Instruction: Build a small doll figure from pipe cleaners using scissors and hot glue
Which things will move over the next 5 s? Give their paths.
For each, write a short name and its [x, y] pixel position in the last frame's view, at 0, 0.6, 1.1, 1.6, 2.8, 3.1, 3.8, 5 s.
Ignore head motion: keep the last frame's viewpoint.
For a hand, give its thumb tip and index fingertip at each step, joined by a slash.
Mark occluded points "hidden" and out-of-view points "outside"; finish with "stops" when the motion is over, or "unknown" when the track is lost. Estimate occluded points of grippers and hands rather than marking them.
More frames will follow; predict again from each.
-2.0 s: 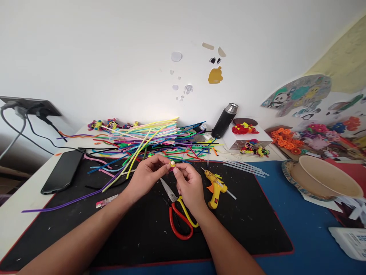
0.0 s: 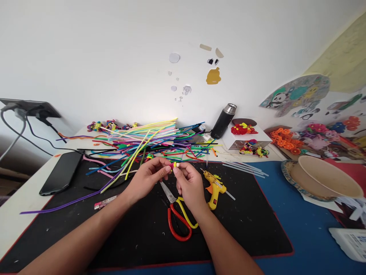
small pink and yellow pipe cleaner doll piece: [174, 165] [172, 165] [171, 167] [171, 169] [171, 171] [170, 170] [173, 169] [171, 179]
left hand: [174, 166]/[172, 167] [172, 165]/[168, 171] [170, 167]/[166, 173] [169, 168]/[166, 173] [169, 168]/[168, 172] [170, 168]/[167, 172] [172, 169]/[169, 172] [169, 176]/[168, 179]
right hand: [174, 166]/[174, 169] [172, 167]/[172, 170] [170, 169]/[170, 168] [169, 172]/[169, 168] [170, 173]/[169, 170] [169, 173]/[168, 169] [171, 170]/[171, 170] [179, 163]/[176, 164]

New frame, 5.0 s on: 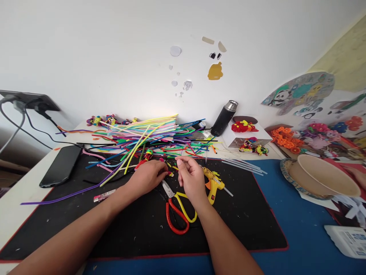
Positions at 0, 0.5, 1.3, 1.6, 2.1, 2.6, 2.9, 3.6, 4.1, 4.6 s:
small magenta pipe cleaner piece: hidden hidden [162, 164] [162, 164] [165, 155] [171, 161] [171, 162] [170, 163] [170, 164] [161, 165]
left hand: [167, 172]/[167, 174] [168, 175]/[166, 178] [159, 160]/[166, 158] [162, 162]/[166, 160] [164, 156]/[163, 157] [171, 162]/[168, 161] [169, 160]/[168, 158] [169, 164]/[166, 169] [170, 164]/[168, 167] [159, 161]/[158, 167]
right hand: [178, 158]/[174, 160] [179, 158]/[176, 159] [181, 157]/[179, 160] [178, 159]/[175, 163] [175, 160]/[173, 163] [170, 164]/[169, 166] [172, 162]/[173, 167] [172, 164]/[172, 170] [170, 165]/[170, 171] [173, 162]/[171, 166]

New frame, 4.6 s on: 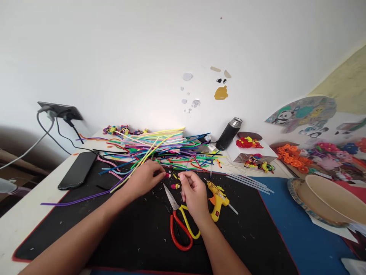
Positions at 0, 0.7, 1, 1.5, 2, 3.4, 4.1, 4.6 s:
small magenta pipe cleaner piece: [168, 175] [170, 176] [170, 179] [168, 179] hidden hidden [171, 183] [170, 174]
short yellow pipe cleaner piece: [182, 180] [182, 180] [182, 180] [182, 180] [182, 180] [178, 174] stops
left hand: [167, 172]/[165, 177] [169, 177]/[167, 178] [169, 180]/[169, 177] [159, 180]/[159, 183] [172, 175]/[174, 177] [174, 172]/[178, 176] [169, 181]/[169, 181] [172, 176]/[170, 178]
right hand: [180, 173]/[178, 177] [178, 175]/[175, 179] [178, 174]/[176, 178] [188, 169]/[185, 174] [188, 169]/[186, 173] [179, 173]/[178, 180] stops

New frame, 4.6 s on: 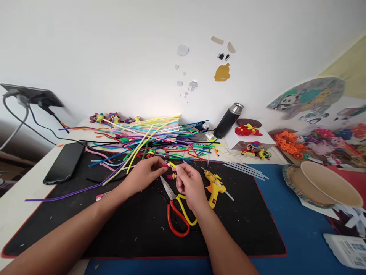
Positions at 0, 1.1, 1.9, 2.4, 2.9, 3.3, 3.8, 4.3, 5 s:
short yellow pipe cleaner piece: [173, 165] [177, 161] [175, 163] [173, 163] [172, 165] [170, 167] [174, 179] [209, 195] [196, 201]
yellow hot glue gun: [216, 185] [216, 185] [216, 185] [216, 185] [216, 185] [216, 185] [216, 185] [216, 185] [228, 192]
left hand: [168, 167]/[166, 169] [174, 164]/[173, 165] [176, 163]/[173, 163] [167, 166]/[164, 170] [168, 166]/[168, 167] [172, 170]/[169, 172] [178, 175]/[173, 179] [209, 201]/[206, 202] [215, 227]/[216, 233]
right hand: [176, 165]/[173, 171] [181, 163]/[178, 170] [177, 164]/[176, 172] [176, 165]/[175, 172] [174, 166]/[173, 172] [171, 169]/[170, 177] [186, 184]/[184, 188] [224, 199]/[215, 196] [222, 201]/[217, 203]

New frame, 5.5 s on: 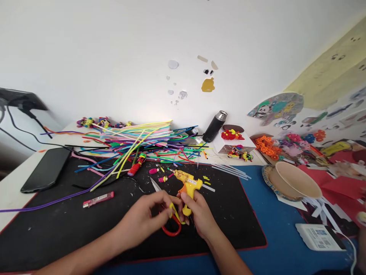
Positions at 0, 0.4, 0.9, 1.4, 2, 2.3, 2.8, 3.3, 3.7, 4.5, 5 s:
short yellow pipe cleaner piece: [172, 206] [146, 154] [150, 154] [153, 157] [154, 158] [154, 159] stops
yellow hot glue gun: [189, 183] [175, 162] [181, 168] [177, 171] [177, 174] stops
left hand: [176, 210]/[171, 214] [152, 157]/[147, 157] [155, 157]/[153, 160] [158, 160]/[154, 163] [160, 162]/[154, 165] [159, 162]/[153, 166] [161, 164]/[152, 167] [161, 165]/[152, 168] [159, 165]/[151, 168] stops
right hand: [182, 191]/[178, 196] [166, 171]/[163, 178] [175, 173]/[167, 183] [170, 176]/[161, 180] [169, 178]/[161, 188] [169, 178]/[163, 190] [170, 179]/[166, 192] [169, 179]/[167, 193] [168, 181]/[167, 196] [166, 182]/[163, 194] [168, 181]/[164, 193]

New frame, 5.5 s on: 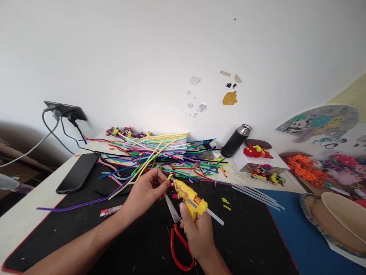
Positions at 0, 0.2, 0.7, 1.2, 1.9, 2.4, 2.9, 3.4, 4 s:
right hand: [181, 202]/[177, 217] [181, 203]/[176, 218] [180, 202]/[181, 223] [180, 202]/[182, 224] [181, 202]/[180, 220] stops

